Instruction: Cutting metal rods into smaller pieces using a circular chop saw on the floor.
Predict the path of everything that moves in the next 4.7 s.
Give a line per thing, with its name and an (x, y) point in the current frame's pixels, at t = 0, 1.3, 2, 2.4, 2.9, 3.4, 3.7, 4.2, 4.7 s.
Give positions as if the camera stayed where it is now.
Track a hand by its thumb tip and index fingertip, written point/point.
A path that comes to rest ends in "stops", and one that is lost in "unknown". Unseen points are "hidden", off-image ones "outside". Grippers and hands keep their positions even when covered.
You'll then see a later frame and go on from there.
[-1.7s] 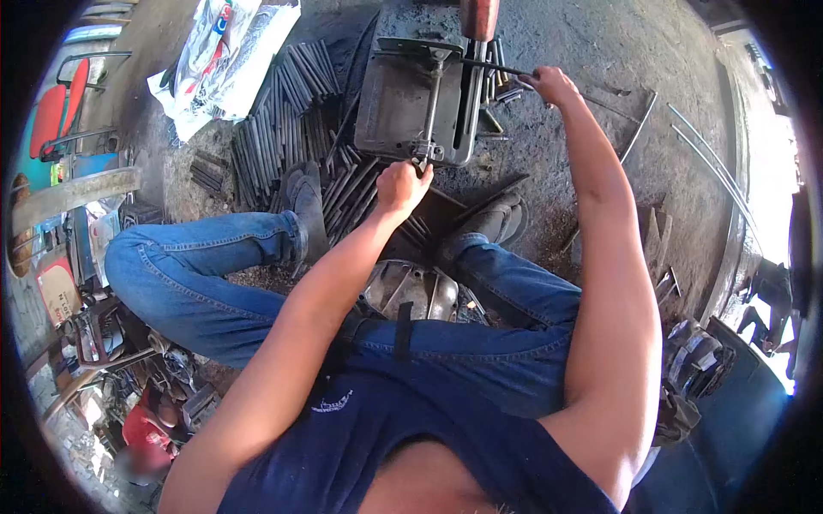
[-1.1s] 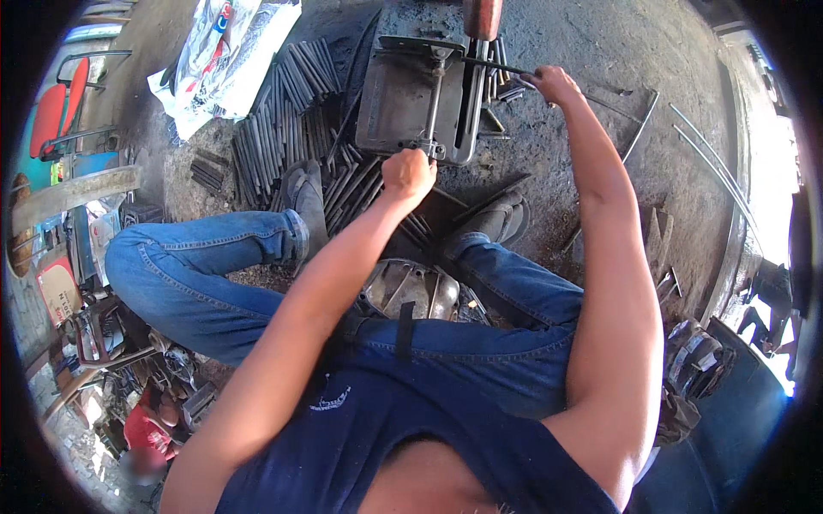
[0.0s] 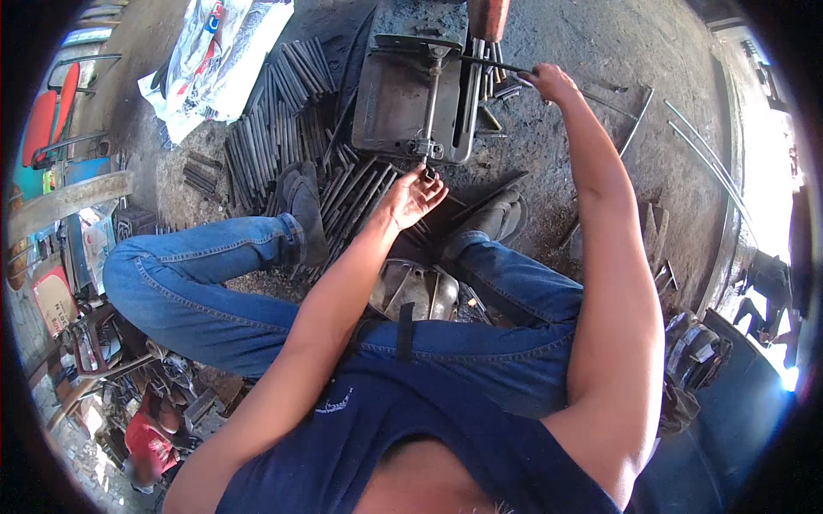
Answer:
left hand: (420, 164)/(425, 173) (386, 162)/(406, 177) (379, 161)/(411, 171) (381, 152)/(408, 162) (393, 155)/(404, 167) (400, 159)/(404, 167) (400, 158)/(404, 166) (396, 160)/(402, 169) (396, 160)/(401, 172)

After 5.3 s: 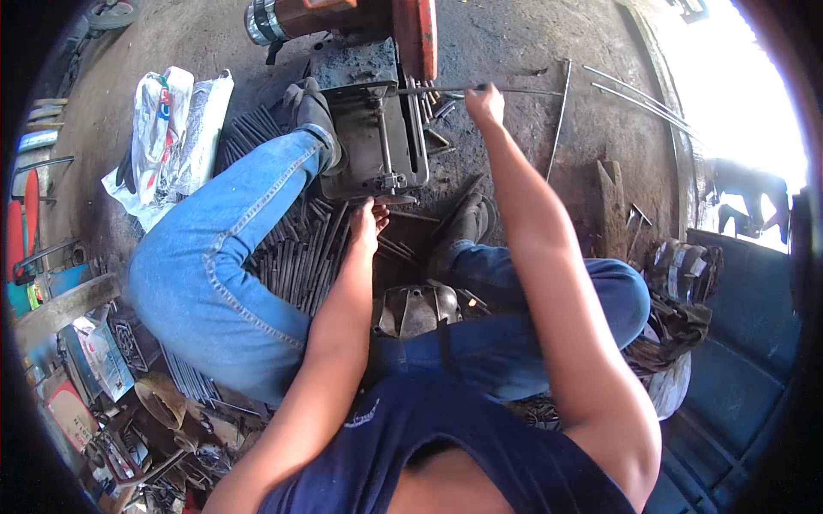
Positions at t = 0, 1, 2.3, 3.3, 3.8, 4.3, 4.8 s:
short metal tube: hidden hidden hidden (408, 199) (414, 183) (421, 182) (425, 182)
left hand: (370, 198)/(379, 204) (376, 192)/(376, 207) (484, 206)/(474, 214) (373, 195)/(374, 200) (376, 196)/(383, 205) (381, 198)/(373, 202) (388, 198)/(376, 201)
right hand: (466, 90)/(480, 89) (412, 189)/(401, 193) (349, 225)/(362, 227) (393, 194)/(389, 199) (415, 170)/(410, 185) (429, 177)/(421, 186) (430, 173)/(432, 179)

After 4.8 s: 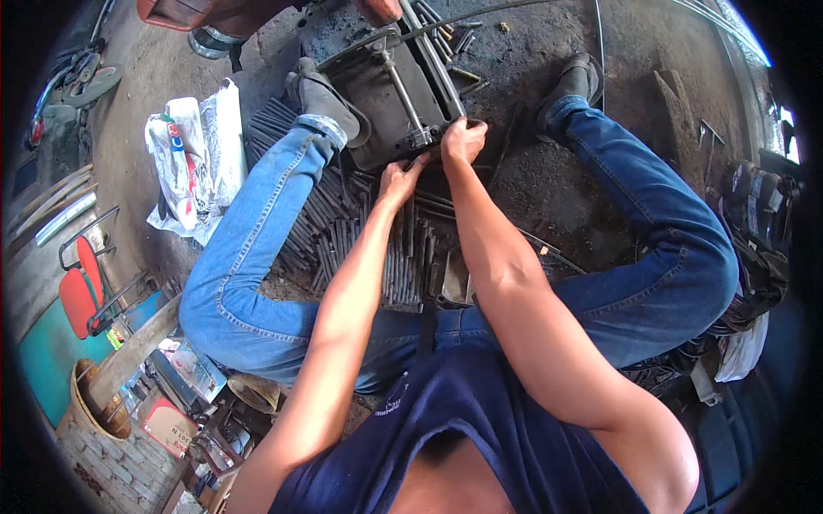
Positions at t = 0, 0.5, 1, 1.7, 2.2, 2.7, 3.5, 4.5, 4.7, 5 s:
orange chop saw: (358, 26) (358, 26) (358, 26) (358, 26) (358, 26) (358, 26) (358, 26) (358, 26) (358, 26) outside
left hand: (426, 155)/(417, 159) (426, 157)/(419, 169) (428, 162)/(413, 181) (432, 158)/(412, 176) (422, 154)/(406, 170) (417, 152)/(406, 163) (424, 157)/(417, 166) (383, 151)/(364, 155) (330, 169)/(313, 175) (214, 386)/(207, 375)
right hand: (467, 116)/(472, 122) (471, 109)/(473, 115) (471, 108)/(473, 114) (469, 103)/(475, 110) (460, 134)/(464, 129) (447, 143)/(455, 140) (458, 136)/(471, 138) (514, 69)/(519, 69) outside outside

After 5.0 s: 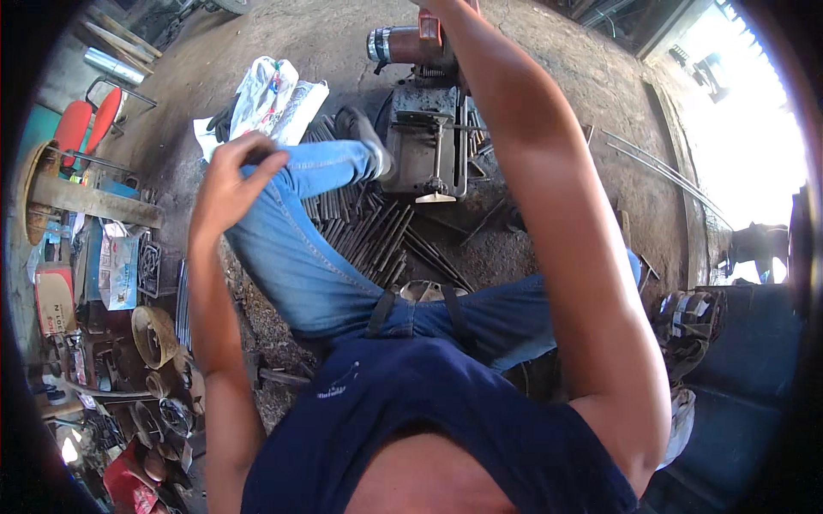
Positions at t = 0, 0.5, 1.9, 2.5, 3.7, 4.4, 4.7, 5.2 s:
orange chop saw: (428, 58) (434, 54) (442, 70) (438, 82) (441, 97) (437, 106) (433, 98) (431, 94)
left hand: (285, 157)/(273, 158) (332, 80)/(313, 83) (333, 113)/(322, 111) (403, 185)/(391, 187) (426, 203)/(417, 204) stops
right hand: outside/(408, 3) (397, 34)/(418, 39) (414, 49)/(425, 59) (418, 56)/(423, 67) (420, 64)/(422, 73) (421, 82)/(425, 87) (421, 94)/(427, 100) (421, 110)/(428, 115)

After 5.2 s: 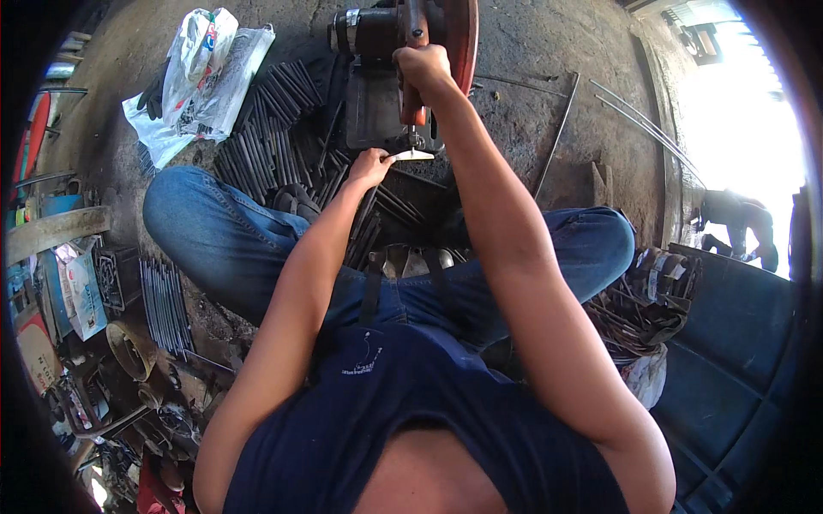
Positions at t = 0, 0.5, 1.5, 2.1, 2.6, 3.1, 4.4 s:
orange chop saw: (414, 39) (411, 41) (410, 50) (411, 52) (411, 51) (411, 55) (412, 60)
left hand: (394, 158)/(388, 156) (393, 157)/(388, 156) (392, 158)/(388, 163) (374, 158)/(360, 156) (392, 159)/(388, 155) (396, 160)/(392, 155) (397, 164)/(398, 153)
right hand: (399, 57)/(406, 61) (399, 69)/(407, 75) (399, 83)/(406, 90) stops

